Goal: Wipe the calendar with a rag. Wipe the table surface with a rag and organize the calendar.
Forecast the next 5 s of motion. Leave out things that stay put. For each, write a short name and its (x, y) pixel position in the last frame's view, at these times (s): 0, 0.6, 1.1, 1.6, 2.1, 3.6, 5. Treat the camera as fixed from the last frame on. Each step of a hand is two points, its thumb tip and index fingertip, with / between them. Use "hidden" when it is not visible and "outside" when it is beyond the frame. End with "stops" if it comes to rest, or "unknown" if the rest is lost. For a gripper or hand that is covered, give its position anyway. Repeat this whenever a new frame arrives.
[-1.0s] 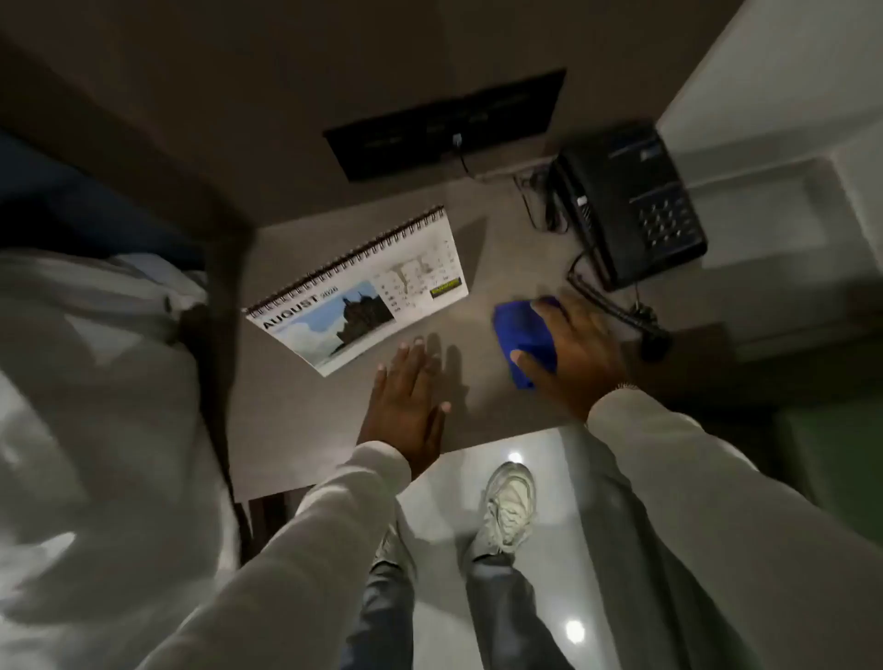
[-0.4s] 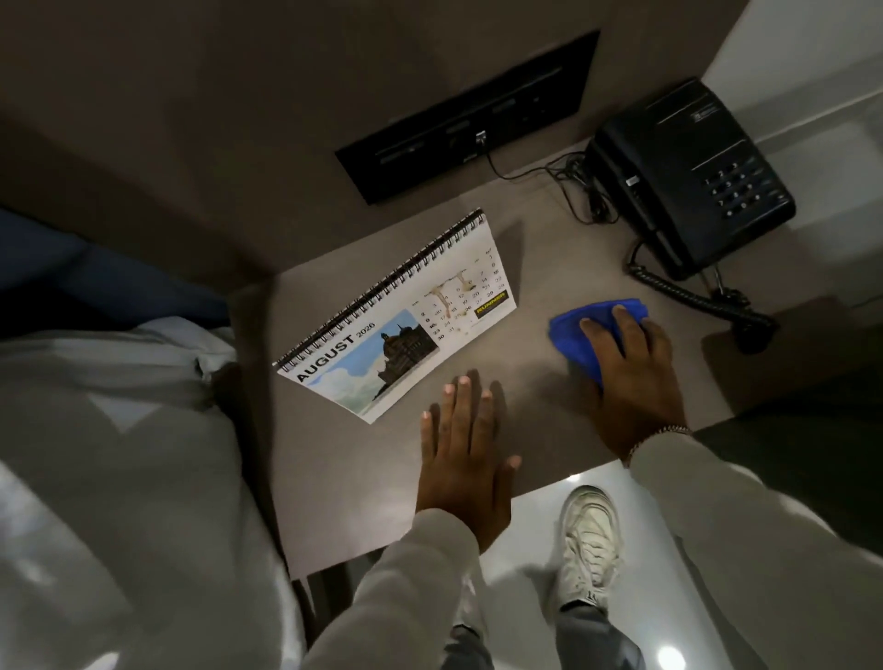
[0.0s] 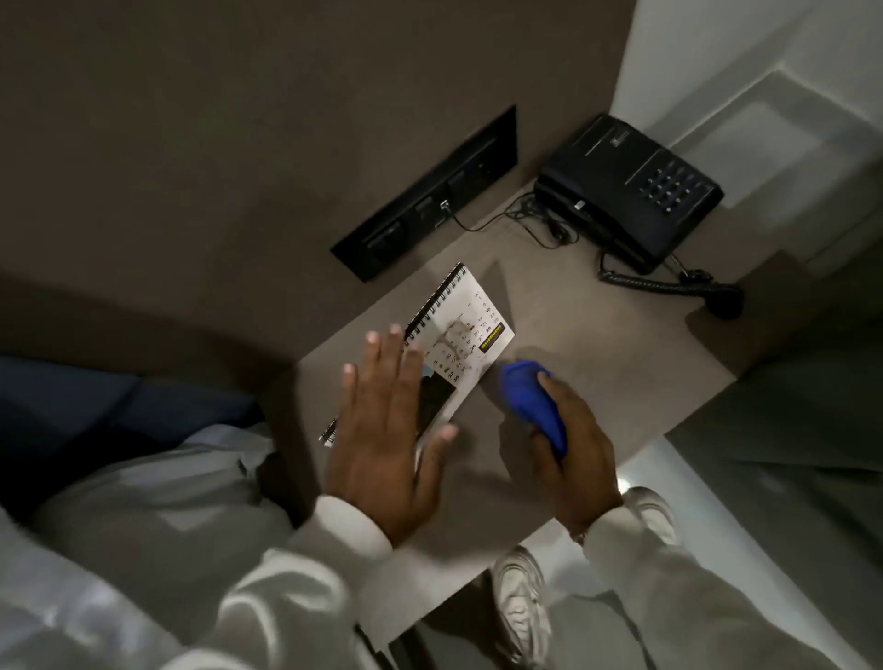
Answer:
blue rag: (533, 401) (447, 412) (469, 375) (474, 373) (469, 370) (481, 350) (610, 390)
spiral-bound desk calendar: (430, 359) (439, 377) (445, 373) (446, 366) (443, 366) (439, 365) (422, 379)
left hand: (447, 421)/(412, 341) (426, 405)/(416, 313) (433, 407)/(417, 316) (430, 404)/(420, 314) (428, 407)/(426, 320) (425, 413)/(429, 328) (315, 438)/(349, 420)
right hand: (537, 431)/(547, 379) (426, 433)/(454, 394) (430, 392)/(464, 357) (436, 395)/(465, 357) (435, 387)/(460, 350) (451, 364)/(485, 334) (468, 287)/(483, 246)

